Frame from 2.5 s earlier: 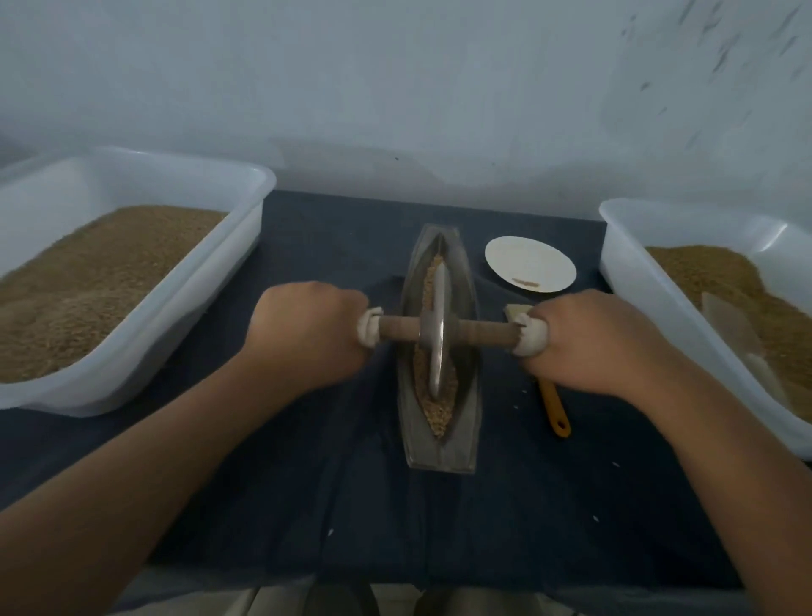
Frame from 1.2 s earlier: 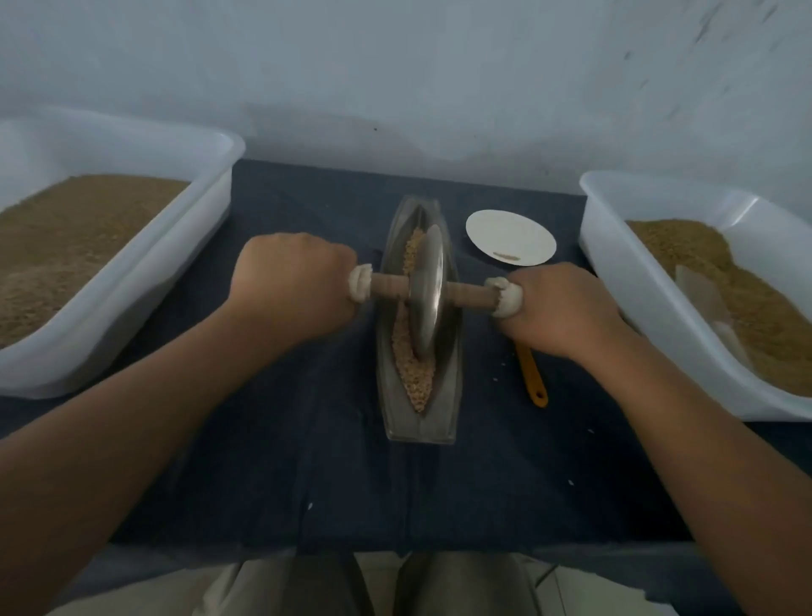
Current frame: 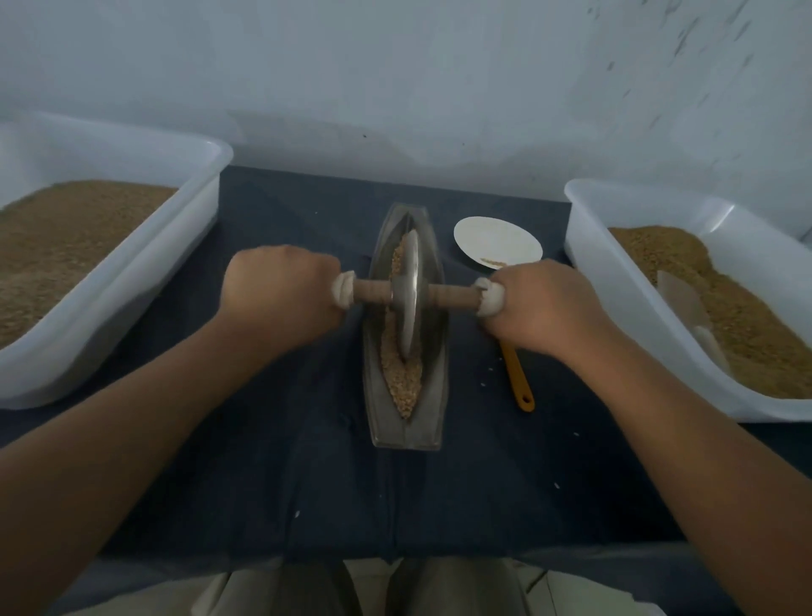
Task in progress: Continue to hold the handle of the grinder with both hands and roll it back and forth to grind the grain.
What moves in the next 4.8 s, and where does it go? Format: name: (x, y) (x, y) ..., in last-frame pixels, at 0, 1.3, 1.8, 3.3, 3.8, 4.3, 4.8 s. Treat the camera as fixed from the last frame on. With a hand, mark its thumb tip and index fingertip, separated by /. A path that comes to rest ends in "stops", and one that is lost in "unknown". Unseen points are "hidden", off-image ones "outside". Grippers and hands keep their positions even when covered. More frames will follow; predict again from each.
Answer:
metal grinding wheel with cloth-wrapped wooden handles: (409, 293) (417, 253) (412, 283) (410, 276) (411, 256) (409, 260) (408, 304)
left hand: (335, 286)/(306, 298) (354, 243)/(329, 249) (341, 273)/(313, 284) (346, 262)/(316, 278) (345, 242)/(325, 257) (352, 244)/(324, 260) (333, 297)/(303, 308)
right hand: (479, 307)/(502, 315) (478, 261)/(498, 281) (479, 287)/(502, 303) (480, 279)/(504, 296) (478, 262)/(495, 281) (479, 270)/(499, 282) (481, 316)/(505, 322)

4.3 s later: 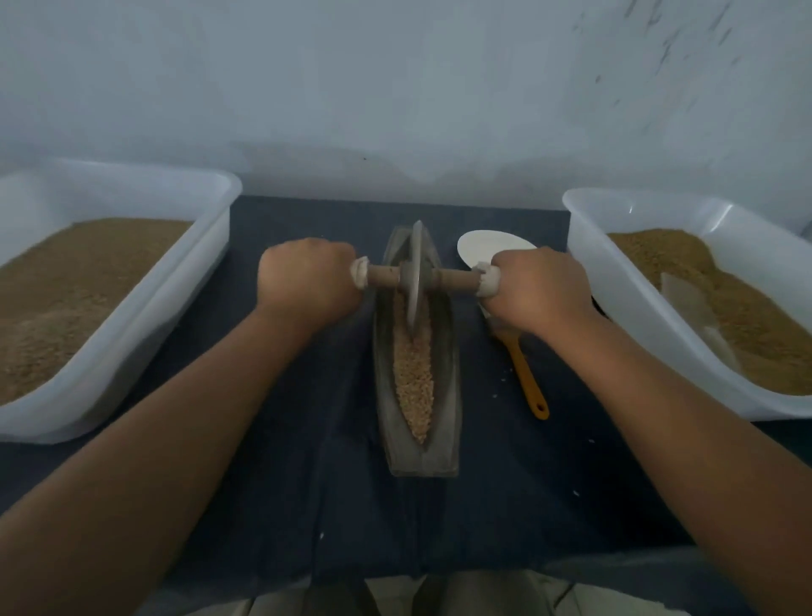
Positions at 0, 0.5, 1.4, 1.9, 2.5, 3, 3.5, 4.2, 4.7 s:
metal grinding wheel with cloth-wrapped wooden handles: (416, 277) (418, 320) (420, 283) (416, 271) (423, 269) (421, 309) (421, 341) (417, 317) (419, 342)
left hand: (360, 265)/(334, 282) (344, 318)/(316, 330) (360, 271)/(335, 290) (357, 264)/(336, 276) (362, 261)/(338, 271) (352, 301)/(321, 316) (342, 321)/(309, 346) (347, 312)/(312, 327) (333, 347)/(302, 351)
right hand: (484, 283)/(505, 294) (490, 328)/(514, 333) (485, 285)/(504, 299) (486, 276)/(505, 289) (483, 276)/(504, 291) (487, 308)/(512, 319) (504, 350)/(519, 354) (488, 317)/(515, 329) (506, 363)/(527, 362)

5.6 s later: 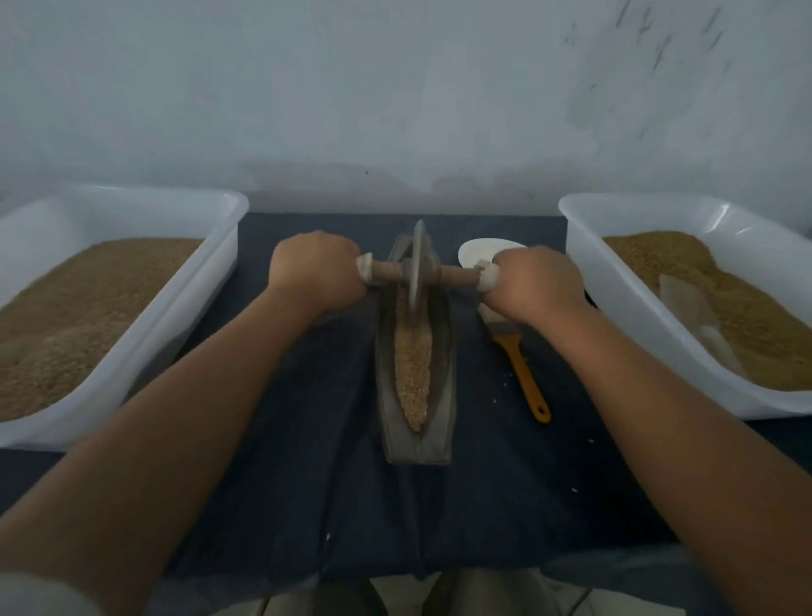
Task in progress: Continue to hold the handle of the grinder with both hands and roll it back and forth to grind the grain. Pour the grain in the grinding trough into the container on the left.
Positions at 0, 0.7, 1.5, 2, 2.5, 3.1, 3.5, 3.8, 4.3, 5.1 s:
metal grinding wheel with cloth-wrapped wooden handles: (417, 273) (420, 275) (423, 328) (418, 288) (414, 271) (419, 268) (421, 332) (416, 280) (419, 309) (348, 283)
left hand: (366, 274)/(339, 283) (370, 273)/(340, 283) (344, 329)/(318, 338) (358, 283)/(334, 299) (367, 273)/(340, 284) (365, 272)/(341, 278) (346, 331)/(315, 341) (365, 280)/(336, 287) (357, 304)/(336, 311) (313, 323)/(297, 346)
right hand: (484, 283)/(503, 290) (480, 283)/(503, 293) (496, 345)/(516, 347) (485, 293)/(504, 303) (480, 279)/(500, 285) (479, 282)/(500, 288) (495, 357)/(514, 357) (478, 289)/(496, 295) (489, 328)/(503, 336) (420, 275)/(409, 178)

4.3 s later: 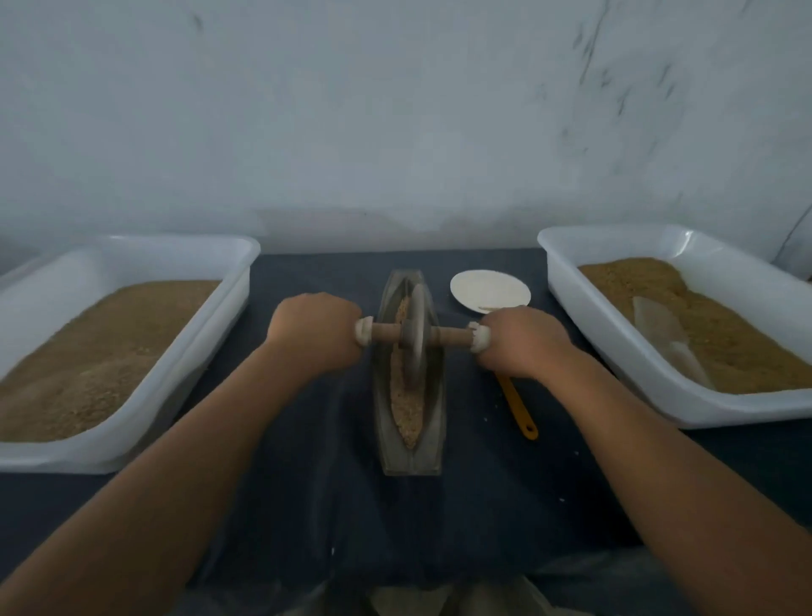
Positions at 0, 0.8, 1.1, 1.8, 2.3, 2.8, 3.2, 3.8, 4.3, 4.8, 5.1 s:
metal grinding wheel with cloth-wrapped wooden handles: (415, 334) (350, 311) (284, 301) (284, 317) (279, 324) stops
boat-shaped metal grinding trough: (409, 375) (409, 375) (409, 375) (409, 375) (409, 375) (415, 375) (408, 378) (219, 317) outside outside outside
brush with orange handle: (506, 384) (506, 384) (506, 384) (495, 371) (505, 325) (461, 318) (458, 308) (437, 356) (172, 267) outside outside
left hand: (358, 331)/(339, 338) (319, 348)/(305, 369) (285, 351)/(273, 372) (281, 359)/(271, 384) (342, 349)/(341, 351) (400, 322)/(417, 340) (397, 326)/(425, 338) (190, 288)/(218, 276) outside outside outside
right hand: (478, 350)/(491, 356) (411, 302)/(398, 223) (493, 329)/(498, 317) (490, 381)/(514, 390) (500, 352)/(495, 359) (434, 361)/(439, 353) (424, 355)/(437, 343) (457, 380)/(442, 381) (234, 289)/(216, 279) outside (14, 172)/(5, 169)

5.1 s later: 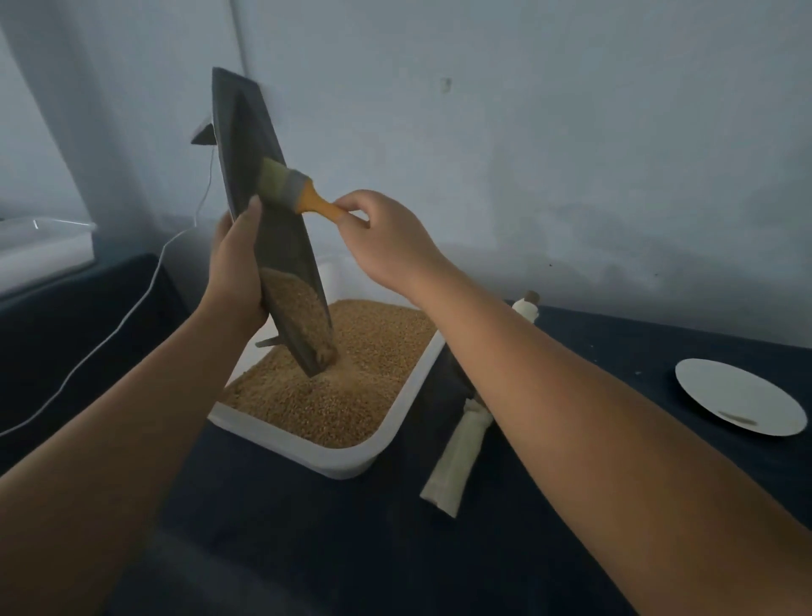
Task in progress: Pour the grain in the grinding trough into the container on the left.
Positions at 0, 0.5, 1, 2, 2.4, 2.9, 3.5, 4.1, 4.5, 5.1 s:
boat-shaped metal grinding trough: (270, 226) (278, 188) (316, 202) (344, 191) (358, 193) (365, 188) (349, 183) (453, 278) (701, 484) (650, 480)
brush with orange handle: (318, 205) (367, 158) (372, 218) (399, 303) (405, 309) (381, 264) (411, 290) (662, 267) outside (743, 426)
left hand: (263, 197)/(264, 208) (273, 181)/(262, 170) (312, 192)/(307, 185) (347, 181)/(341, 161) (361, 185)/(356, 155) (371, 180)/(363, 148) (359, 198)/(340, 175) (443, 212)/(491, 242) (678, 397)/(716, 437) (613, 425)/(601, 448)
right hand: (345, 212)/(334, 207) (396, 190)/(388, 184) (403, 231)/(385, 218) (426, 298)/(402, 286) (435, 302)/(407, 293) (409, 275)/(385, 265) (438, 297)/(413, 285) (624, 303)/(626, 333) (731, 492)/(768, 503) (687, 482)/(714, 493)

